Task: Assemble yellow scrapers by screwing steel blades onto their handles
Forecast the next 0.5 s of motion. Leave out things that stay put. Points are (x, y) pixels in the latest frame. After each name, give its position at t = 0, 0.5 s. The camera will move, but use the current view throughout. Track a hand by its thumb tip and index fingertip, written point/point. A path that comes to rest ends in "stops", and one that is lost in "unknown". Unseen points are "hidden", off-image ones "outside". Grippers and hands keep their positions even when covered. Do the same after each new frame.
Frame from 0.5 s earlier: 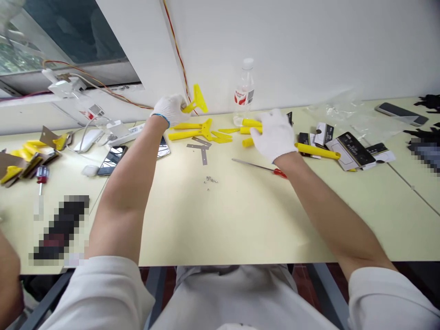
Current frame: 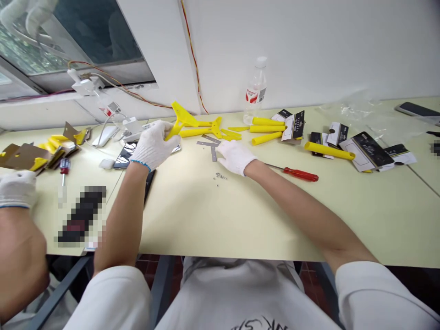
yellow scraper handle: (179, 120) (190, 143)
left hand: (176, 138)/(174, 132) (184, 158)/(183, 150)

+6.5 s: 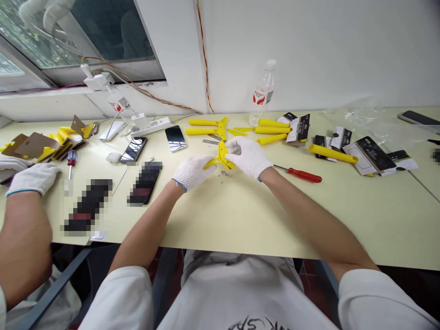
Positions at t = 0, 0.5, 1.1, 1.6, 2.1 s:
left hand: (218, 164)/(211, 164) (221, 165)/(213, 157) (216, 165)/(216, 164) (215, 166)/(219, 159) (208, 163)/(206, 150)

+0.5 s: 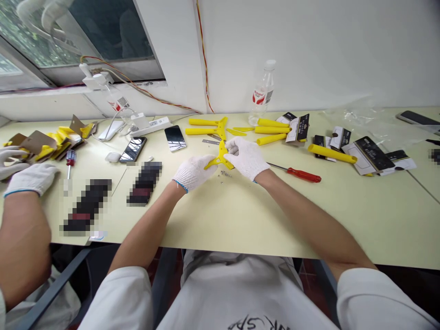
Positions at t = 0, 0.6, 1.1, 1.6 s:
left hand: (220, 165)/(213, 157) (216, 165)/(216, 163) (215, 166)/(218, 159) (207, 163)/(205, 150)

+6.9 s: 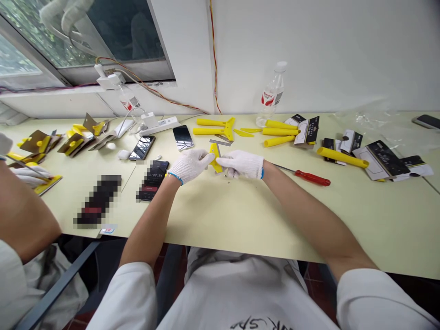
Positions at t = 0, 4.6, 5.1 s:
right hand: (218, 166)/(221, 161) (225, 154)/(233, 151) (225, 152)/(232, 151)

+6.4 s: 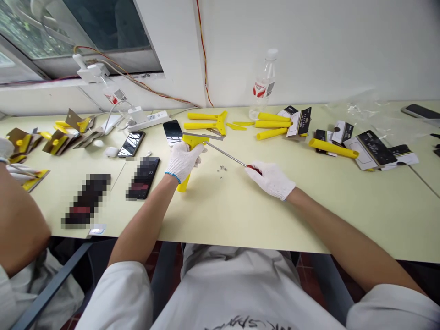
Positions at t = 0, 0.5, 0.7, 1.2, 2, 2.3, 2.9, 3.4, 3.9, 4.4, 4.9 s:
red-handled screwdriver: (247, 166) (247, 169) (249, 166) (248, 168) (247, 172) (249, 174) (248, 166) (248, 174) (248, 168) (249, 176) (247, 170)

